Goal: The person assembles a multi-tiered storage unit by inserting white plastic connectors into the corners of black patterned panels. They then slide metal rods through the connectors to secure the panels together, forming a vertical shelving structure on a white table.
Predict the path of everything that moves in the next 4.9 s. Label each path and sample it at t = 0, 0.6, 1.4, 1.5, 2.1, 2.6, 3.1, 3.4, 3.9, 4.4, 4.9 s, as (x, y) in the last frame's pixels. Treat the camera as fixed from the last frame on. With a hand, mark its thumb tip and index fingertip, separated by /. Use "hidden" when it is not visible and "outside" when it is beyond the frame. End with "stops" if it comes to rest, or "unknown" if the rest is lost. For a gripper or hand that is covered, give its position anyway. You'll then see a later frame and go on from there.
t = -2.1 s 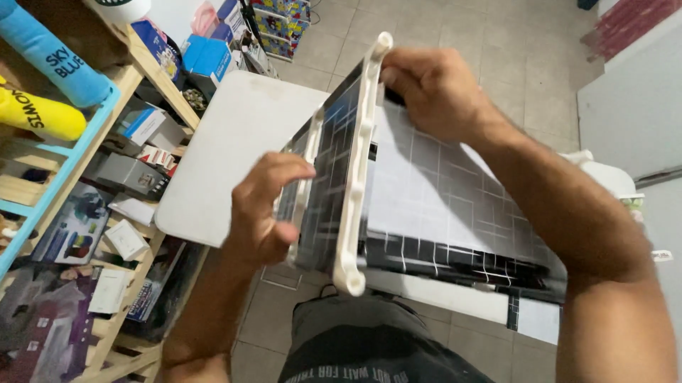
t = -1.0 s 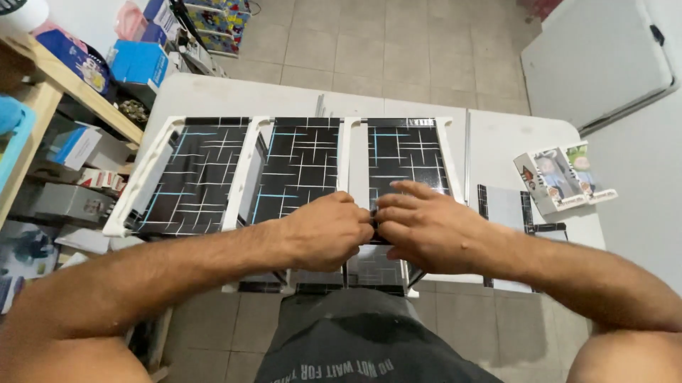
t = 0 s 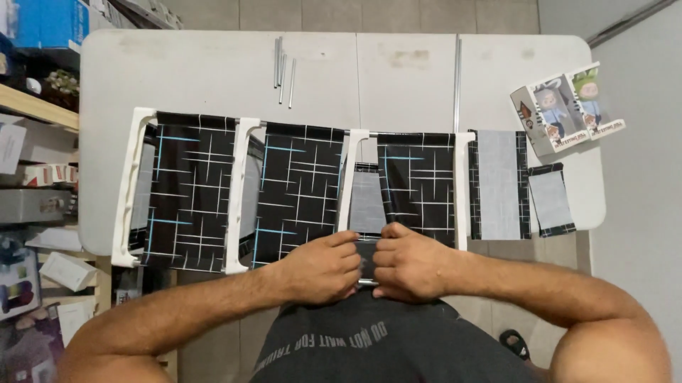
multi-tier black patterned shelf rack: (245, 197) (251, 204) (252, 212) (250, 214) (247, 228) (232, 156) (264, 170) (267, 176) (239, 154) (243, 150) (244, 195)
single shelf tier with white end connectors: (462, 191) (457, 214) (460, 220) (459, 219) (470, 220) (441, 111) (402, 144) (397, 157) (412, 134) (438, 128) (442, 179)
small black patterned fabric side panel: (367, 200) hidden hidden hidden hidden (376, 69) (352, 80) (354, 89) (374, 56) (395, 120) (399, 178)
small black patterned fabric side panel: (418, 189) (416, 217) (417, 222) (416, 220) (425, 226) (425, 219) (376, 237) (375, 240) (382, 195) (369, 187) (357, 180)
left hand: (360, 284)/(352, 268) (381, 140)/(357, 144) (373, 147)/(360, 150) (371, 149)/(359, 150) (367, 160)/(351, 161) (353, 213)/(353, 193) (355, 244)/(351, 238) (320, 114)/(312, 93) (308, 104)/(314, 106) (328, 216)/(349, 179) (344, 271)/(352, 249)
right hand: (370, 293)/(384, 275) (381, 145)/(385, 143) (379, 147)/(384, 148) (378, 148)/(380, 148) (369, 155)/(390, 154) (435, 185)/(438, 177) (391, 230)/(395, 231) (385, 251)/(386, 241) (417, 187)/(424, 182) (353, 213)/(356, 192) (355, 266)/(371, 255)

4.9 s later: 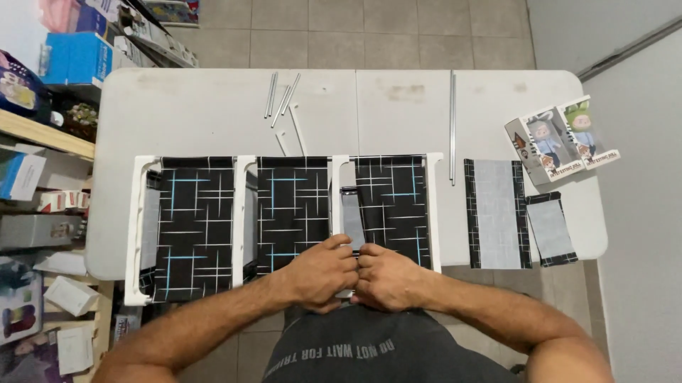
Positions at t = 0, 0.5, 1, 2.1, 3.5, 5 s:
multi-tier black patterned shelf rack: (243, 227) (249, 232) (230, 243) (216, 260) (163, 220) (70, 192)
single shelf tier with white end connectors: (434, 213) (440, 228) (427, 235) (437, 240) (384, 166) (328, 164)
small black patterned fabric side panel: (392, 211) (399, 229) (386, 238) (397, 244) (387, 220) (360, 146)
small black patterned fabric side panel: (352, 213) (354, 227) (342, 233) (346, 242) (395, 97) (406, 144)
left hand: (338, 303)/(347, 281) (349, 180)/(339, 170) (336, 174)/(322, 180) (328, 180)/(307, 186) (44, 192)/(57, 199) (268, 190)/(270, 185)
right hand: (348, 298)/(364, 287) (359, 182)/(360, 165) (346, 170)/(352, 173) (333, 182)/(356, 181) (431, 218)/(427, 219) (416, 192)/(409, 196)

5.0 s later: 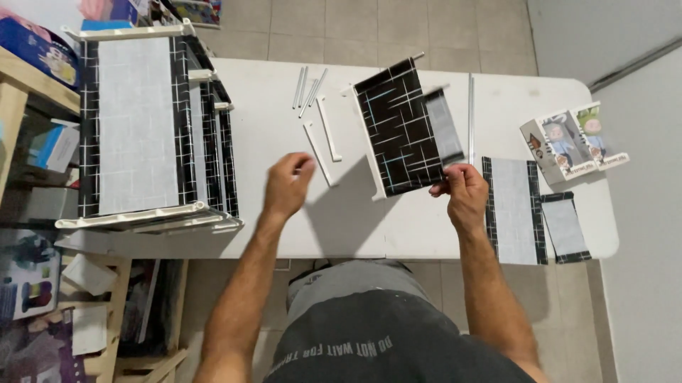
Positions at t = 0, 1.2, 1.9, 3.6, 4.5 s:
single shelf tier with white end connectors: (368, 144) (341, 231) (281, 179) hidden (427, 109)
small black patterned fabric side panel: (400, 128) (385, 241) (352, 171) (583, 217) (571, 226)
small black patterned fabric side panel: (444, 126) hidden hidden hidden (523, 53)
left hand: (311, 163)/(312, 160) (359, 191)/(357, 156) (275, 138)/(261, 97) unknown
right hand: (452, 171)/(444, 176) (379, 173)/(393, 171) (436, 215)/(438, 222) (533, 216)/(540, 214) (543, 47)/(534, 57)

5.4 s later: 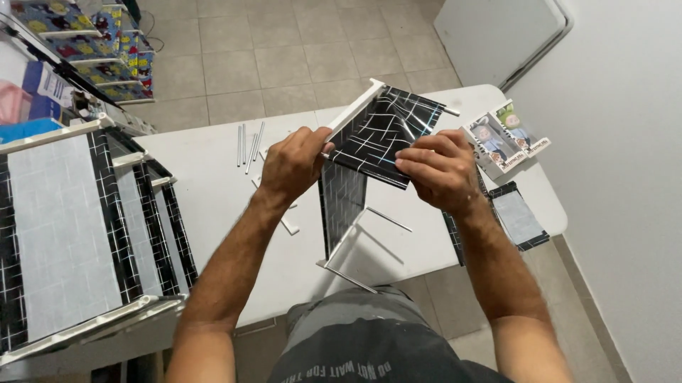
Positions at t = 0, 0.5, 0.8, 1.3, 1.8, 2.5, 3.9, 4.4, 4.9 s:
single shelf tier with white end connectors: (344, 191) (358, 193) (360, 234) (356, 211) (362, 194) (365, 172) (385, 168) (378, 181) (324, 164)
small black patterned fabric side panel: (386, 133) (406, 196) (401, 223) (398, 207) (431, 204) (546, 208) (518, 207) stops
short metal rod: (357, 168) (410, 129) (392, 165) (396, 151) (392, 136) (397, 119) (405, 130) (453, 187) (436, 210)
short metal rod: hidden hidden hidden hidden (376, 256) (386, 243) (404, 262) (411, 275) (381, 276)
short metal rod: hidden hidden hidden hidden hidden (414, 207) (443, 185) (401, 172) (338, 149)
left hand: (331, 145)/(326, 136) (334, 256)/(340, 202) (351, 195)/(341, 174) (352, 189)/(328, 166) (361, 195)/(357, 181) (358, 183)/(354, 172) (367, 197)/(361, 178) (391, 223)/(373, 194) (399, 260)/(375, 239)
right hand: (406, 162)/(399, 166) (409, 143)/(409, 155) (394, 182)/(395, 193) (423, 244)/(425, 244) (460, 236)/(461, 240) (574, 206)/(574, 208) (464, 178)/(457, 169) (398, 194)/(402, 191) (382, 249)/(397, 239)

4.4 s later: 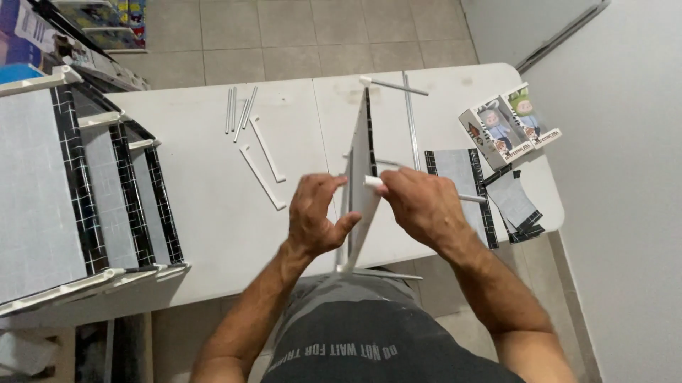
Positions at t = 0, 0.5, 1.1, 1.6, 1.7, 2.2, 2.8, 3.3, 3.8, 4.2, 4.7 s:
single shelf tier with white end connectors: (359, 170) (297, 149) (294, 160) (238, 219) (222, 228) (219, 244) (251, 215) (232, 204) (235, 219) (242, 182) (261, 220)
short metal rod: (435, 193) (415, 220) (414, 218) (403, 194) (384, 187) (291, 142) (262, 114) stops
short metal rod: (384, 274) (350, 276) (348, 293) (346, 321) (344, 317) (345, 290) (350, 220) (320, 213) (315, 176) (362, 205) hidden
short metal rod: (386, 163) (314, 133) (316, 154) (305, 164) (291, 161) (270, 175) (296, 229) hidden hidden hidden hidden
left hand: (368, 218)/(354, 184) (369, 262)/(348, 234) (352, 234)/(347, 229) (127, 289)/(190, 274) (86, 321)/(164, 294) (110, 318)/(171, 307) (168, 150)/(205, 157) (304, 224)/(287, 219) (268, 181)/(266, 194) (349, 208)/(328, 211) (318, 167)/(305, 186)
right hand: (379, 187)/(385, 183) (352, 249)/(371, 237) (359, 220)/(364, 221) (415, 179)/(418, 182) (399, 196)/(400, 197) (299, 156)/(302, 152) (329, 254)/(324, 232) (287, 224)/(299, 234) (279, 183)/(288, 192) (335, 219)/(354, 224) (312, 187)/(322, 191)

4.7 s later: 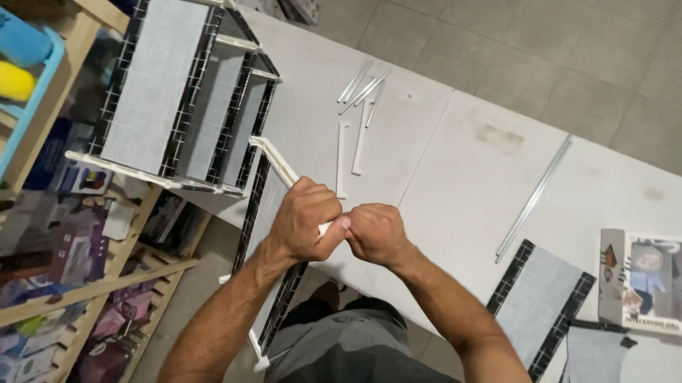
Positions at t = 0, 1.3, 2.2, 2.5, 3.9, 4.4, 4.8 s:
single shelf tier with white end connectors: (266, 239) (234, 253) (237, 301) (244, 334) (181, 305) (148, 290) (314, 220)
short metal rod: hidden hidden hidden (324, 297) (366, 160) hidden hidden
short metal rod: hidden hidden hidden hidden hidden (273, 331) (348, 337)
left hand: (351, 223)/(330, 229) (316, 248)/(298, 257) (290, 244)/(280, 258) (297, 264)/(287, 278) (224, 310)/(212, 320) outside unknown
right hand: (341, 231)/(353, 236) (302, 268)/(310, 273) (289, 267)/(306, 265) (304, 272)/(299, 299) (368, 173)/(364, 159) (297, 340)/(292, 318) (311, 330)/(321, 328)

